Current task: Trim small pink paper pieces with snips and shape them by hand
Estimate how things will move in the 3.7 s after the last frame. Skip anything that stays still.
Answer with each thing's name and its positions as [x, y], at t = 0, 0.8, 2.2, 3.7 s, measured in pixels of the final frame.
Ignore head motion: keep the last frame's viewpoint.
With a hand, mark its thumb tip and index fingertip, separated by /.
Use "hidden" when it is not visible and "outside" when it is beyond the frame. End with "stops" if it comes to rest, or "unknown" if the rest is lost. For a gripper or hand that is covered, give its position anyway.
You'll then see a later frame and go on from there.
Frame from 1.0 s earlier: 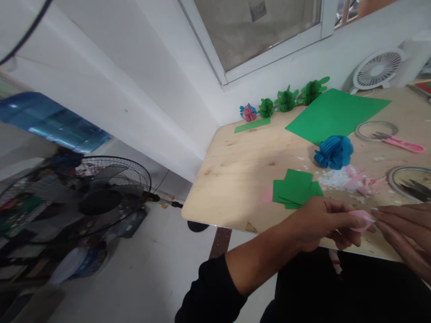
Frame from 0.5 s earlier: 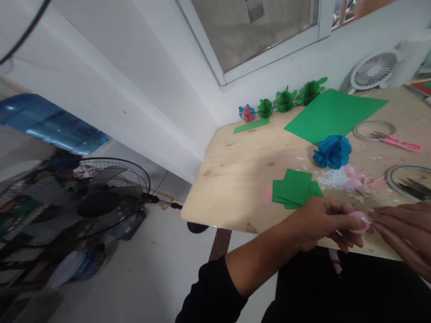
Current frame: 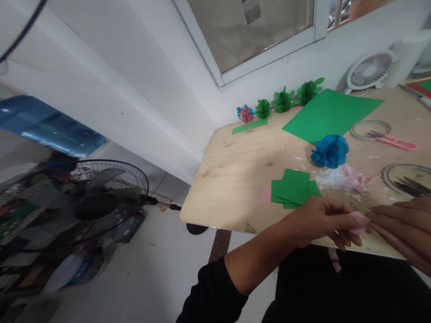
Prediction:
small pink paper piece: [358, 223] [357, 224] [345, 210] hidden
left hand: [387, 227]/[364, 233] [364, 224]/[367, 236] [344, 213]/[350, 215] [337, 214]/[346, 209]
right hand: [398, 248]/[381, 222] [398, 230]/[373, 218] [356, 225]/[349, 217] [353, 222]/[344, 211]

